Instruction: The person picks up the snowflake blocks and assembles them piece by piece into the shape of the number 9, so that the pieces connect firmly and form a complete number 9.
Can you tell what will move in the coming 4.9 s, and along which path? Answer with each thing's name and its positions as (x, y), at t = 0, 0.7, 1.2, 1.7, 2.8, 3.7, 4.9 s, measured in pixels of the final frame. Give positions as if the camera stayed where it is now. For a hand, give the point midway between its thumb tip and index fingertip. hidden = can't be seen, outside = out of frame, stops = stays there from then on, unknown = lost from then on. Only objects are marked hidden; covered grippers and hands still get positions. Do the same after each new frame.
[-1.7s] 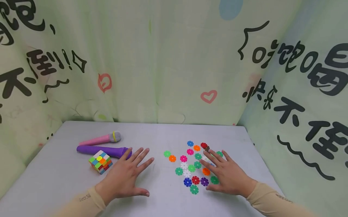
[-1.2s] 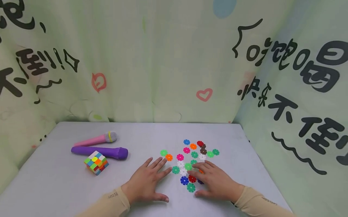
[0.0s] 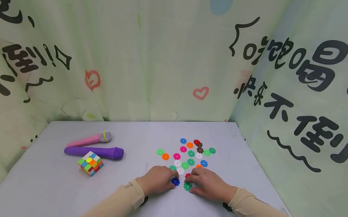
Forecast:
dark blue snowflake block: (176, 181) (173, 182) (174, 182) (167, 170) (163, 167) (161, 168) (162, 169)
green snowflake block: (188, 186) (188, 187) (188, 188) (180, 173) (171, 169) stops
left hand: (181, 182) (178, 181) (179, 180) (173, 169) stops
right hand: (192, 185) (192, 185) (192, 186) (184, 173) (176, 168) stops

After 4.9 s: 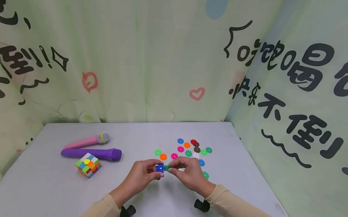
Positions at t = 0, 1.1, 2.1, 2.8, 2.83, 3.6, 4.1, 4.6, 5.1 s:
dark blue snowflake block: (160, 169) (146, 171) (145, 173) (148, 174) (148, 174) (148, 175) (148, 177) (146, 177) (145, 177)
green snowflake block: (167, 168) (155, 170) (153, 172) (156, 172) (156, 173) (154, 175) (152, 174) (150, 174) (149, 175)
red snowflake block: hidden (186, 177) (183, 175) (165, 171) (165, 171) (162, 175) (159, 174) (157, 174) (157, 174)
left hand: (169, 168) (162, 170) (160, 173) (164, 173) (164, 173) (164, 177) (167, 173) (164, 174) (163, 175)
right hand: (173, 167) (190, 173) (187, 172) (171, 167) (171, 167) (167, 170) (170, 169) (197, 172) (199, 175)

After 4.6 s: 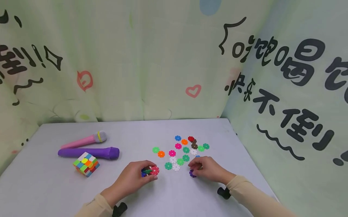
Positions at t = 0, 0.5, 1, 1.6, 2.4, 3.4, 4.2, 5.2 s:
red snowflake block: (155, 171) (154, 171) (153, 170) (153, 170) (153, 168) (145, 170) stops
purple snowflake block: (192, 173) (193, 172) (184, 171) (161, 170) (160, 169) (153, 169) (151, 171) (151, 168)
green snowflake block: (202, 171) (202, 171) (202, 171) (202, 171) (202, 171) (202, 171) (202, 171) (182, 170)
right hand: (195, 168) (196, 171) (188, 169) (165, 171) (164, 169) (172, 168) (207, 168) (187, 166)

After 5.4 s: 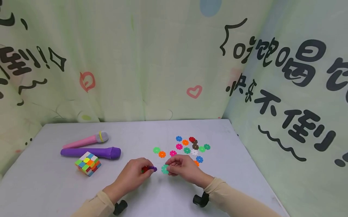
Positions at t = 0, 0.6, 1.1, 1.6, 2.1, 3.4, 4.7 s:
purple snowflake block: (153, 168) (153, 170) (154, 171) (153, 170) (149, 171) (146, 172) (149, 170)
green snowflake block: (165, 169) (160, 171) (161, 171) (159, 170) (155, 170) (152, 170) (155, 169)
white snowflake block: (177, 167) (177, 167) (177, 167) (177, 167) (177, 167) (176, 169) (161, 169)
right hand: (172, 165) (166, 166) (167, 167) (166, 166) (186, 164) (182, 167) (167, 171)

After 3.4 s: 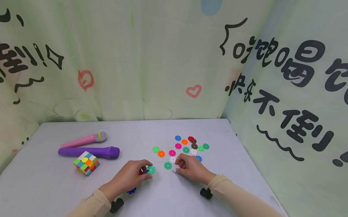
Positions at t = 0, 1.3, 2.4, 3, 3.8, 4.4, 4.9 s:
dark blue snowflake block: (132, 190) (136, 191) (147, 201) (140, 202) stops
white snowflake block: (175, 168) (161, 169) (156, 171) (152, 171) stops
green snowflake block: (168, 166) (168, 166) (168, 166) (168, 165) (161, 169) stops
right hand: (181, 167) (166, 171) (174, 165) (172, 165) (168, 166) stops

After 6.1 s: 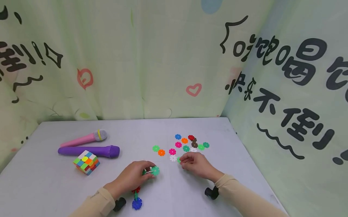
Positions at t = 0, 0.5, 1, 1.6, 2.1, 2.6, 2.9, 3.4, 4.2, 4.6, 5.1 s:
dark blue snowflake block: (137, 204) (138, 206) (141, 206) (141, 202) (143, 203) (144, 204) (144, 204) (145, 203) (143, 204) (147, 205) (148, 206)
green snowflake block: (136, 196) (136, 197) (139, 198) (139, 194) (141, 195) (141, 196) (142, 196) (143, 195) (140, 197) (144, 198) (145, 198)
orange snowflake block: hidden (194, 162) (196, 161) (168, 167) (164, 169) stops
right hand: (185, 162) (199, 161) (199, 161) (175, 166) (169, 168) stops

